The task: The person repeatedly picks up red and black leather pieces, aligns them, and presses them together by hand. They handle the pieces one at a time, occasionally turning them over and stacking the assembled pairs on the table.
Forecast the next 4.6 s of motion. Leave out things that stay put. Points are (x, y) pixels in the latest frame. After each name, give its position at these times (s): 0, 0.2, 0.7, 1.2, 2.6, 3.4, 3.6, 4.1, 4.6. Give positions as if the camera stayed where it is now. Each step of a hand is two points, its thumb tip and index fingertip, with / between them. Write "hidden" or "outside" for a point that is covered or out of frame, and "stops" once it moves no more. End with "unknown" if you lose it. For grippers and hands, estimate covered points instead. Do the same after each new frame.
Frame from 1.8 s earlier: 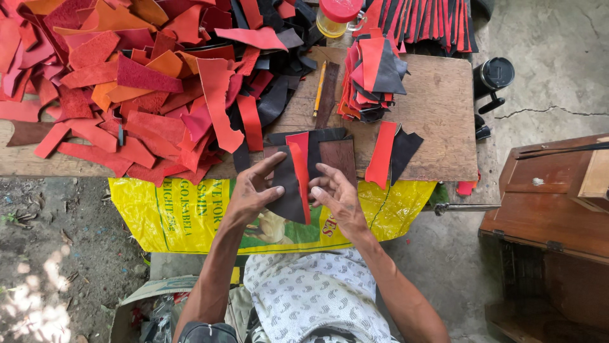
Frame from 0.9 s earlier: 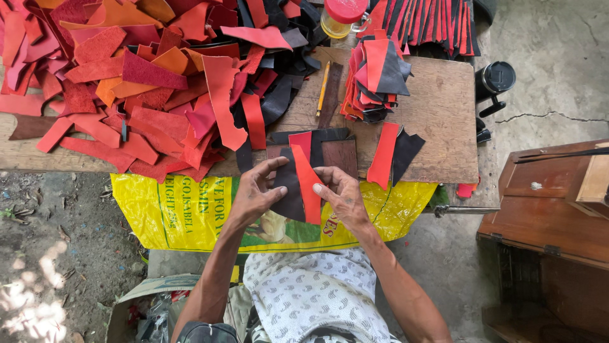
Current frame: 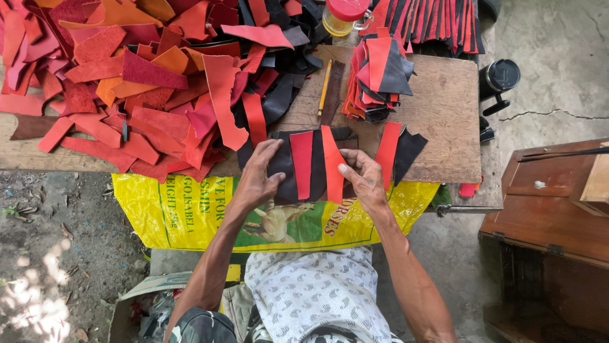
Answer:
crimson tapered leather strip: (302, 163) (302, 163) (302, 163) (302, 163) (287, 182) (283, 183) (280, 182) (323, 155) (352, 154)
black curved leather piece: (283, 171) (284, 171) (283, 171) (283, 171) (270, 184) (270, 178) (268, 178) (301, 155) (319, 150)
orange-red angular leather strip: (333, 165) (332, 165) (327, 165) (345, 164) (343, 158) (343, 158) (343, 158) hidden hidden
left hand: (282, 177)/(281, 141) (282, 175)/(281, 140) (281, 172)/(280, 141) (280, 172)/(280, 141) (272, 188)/(270, 161) (268, 184)/(262, 165) (267, 186)/(262, 166) (289, 175)/(288, 157) (325, 174)/(316, 143)
right hand: (339, 166)/(340, 153) (340, 167)/(338, 153) (337, 166)/(334, 154) (355, 162)/(354, 149) (303, 187)/(309, 165) (293, 181)/(299, 147) (288, 182)/(295, 137) (320, 170)/(325, 139) (335, 172)/(344, 136)

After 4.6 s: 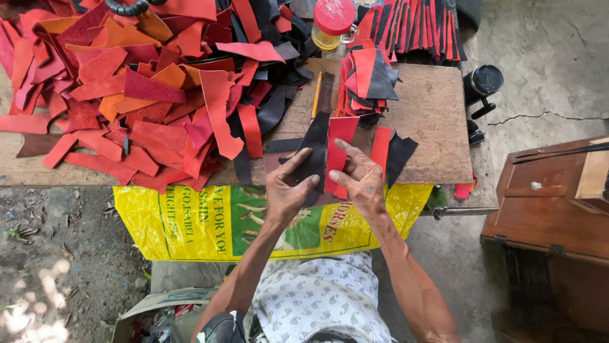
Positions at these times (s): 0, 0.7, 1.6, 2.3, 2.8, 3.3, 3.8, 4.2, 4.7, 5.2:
black curved leather piece: (313, 155) (314, 154) (316, 155) (316, 156) (317, 157) (318, 157) (317, 158) (315, 157) (314, 156) (306, 167)
left hand: (320, 178)/(311, 149) (316, 182)/(306, 145) (319, 189)/(309, 146) (322, 191)/(309, 145) (323, 193)/(310, 147) (323, 194)/(312, 147) (323, 192)/(312, 147) (321, 192)/(309, 146) stops

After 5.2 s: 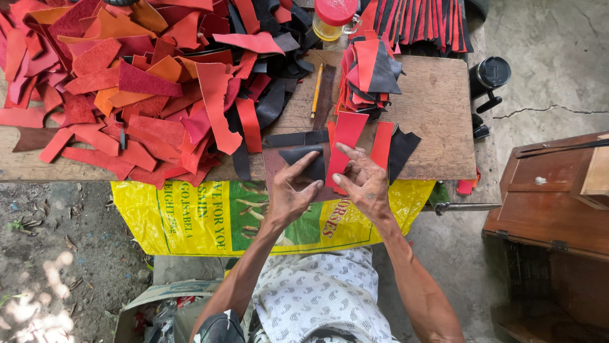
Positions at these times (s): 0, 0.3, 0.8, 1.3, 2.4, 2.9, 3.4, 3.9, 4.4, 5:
left hand: (321, 185)/(315, 153) (321, 182)/(303, 146) (319, 184)/(308, 149) (320, 185)/(310, 147) (321, 189)/(311, 149) (323, 189)/(312, 150) (322, 189)/(311, 149) (322, 187)/(308, 149) (319, 186)/(303, 149) (318, 186)/(303, 149)
right hand: (335, 178)/(340, 145) (330, 182)/(342, 142) (334, 182)/(344, 140) (333, 183)/(343, 140) (332, 185)/(337, 142) (332, 185)/(339, 140) (333, 186)/(341, 144) (330, 188)/(332, 155) stops

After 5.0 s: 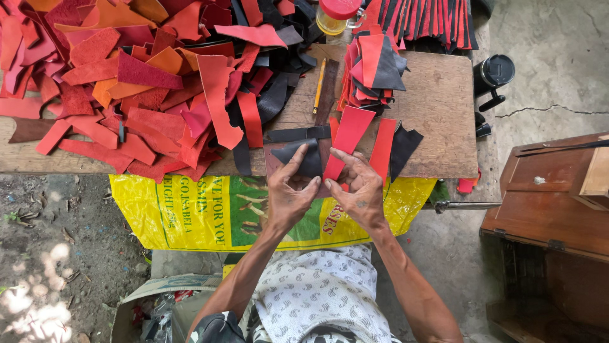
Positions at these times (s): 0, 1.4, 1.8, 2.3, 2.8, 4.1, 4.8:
crimson tapered leather strip: (347, 141) (341, 143) (340, 148) (339, 152) (340, 150) (339, 154) (338, 159)
left hand: (319, 181)/(305, 143) (319, 179)/(307, 146) (318, 176)/(310, 149) (319, 181)/(311, 154) (319, 180)/(311, 151) (320, 179)/(314, 156) (318, 175)/(314, 157)

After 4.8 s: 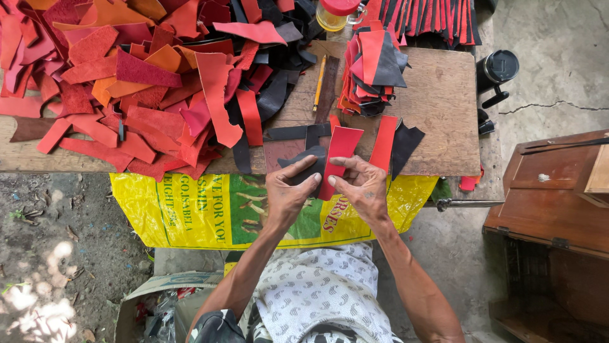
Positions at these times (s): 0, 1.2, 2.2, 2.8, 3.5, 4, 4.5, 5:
crimson tapered leather strip: (339, 160) (337, 167) (341, 171) (342, 164) (341, 166) (343, 170) stops
black curved leather piece: (310, 169) (312, 168) (313, 185) (316, 169) (315, 170) (317, 171) (317, 170) (316, 175)
left hand: (319, 176)/(314, 158) (319, 174)/(312, 157) (311, 175)/(319, 157) (325, 172)/(323, 145) (324, 175)/(319, 147) (327, 177)/(325, 150) stops

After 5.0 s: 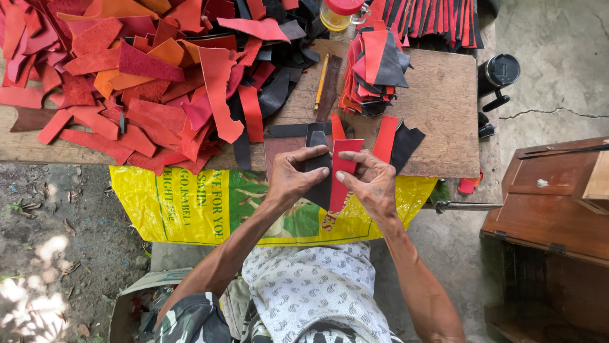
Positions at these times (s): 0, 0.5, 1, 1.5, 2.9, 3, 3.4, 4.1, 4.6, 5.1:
crimson tapered leather strip: (344, 171) (343, 174) (343, 178) (342, 182) (345, 181) (346, 181) (343, 184) (339, 186) stops
black curved leather piece: (318, 174) (318, 177) (319, 181) (319, 183) (319, 186) (319, 186) (318, 187) stops

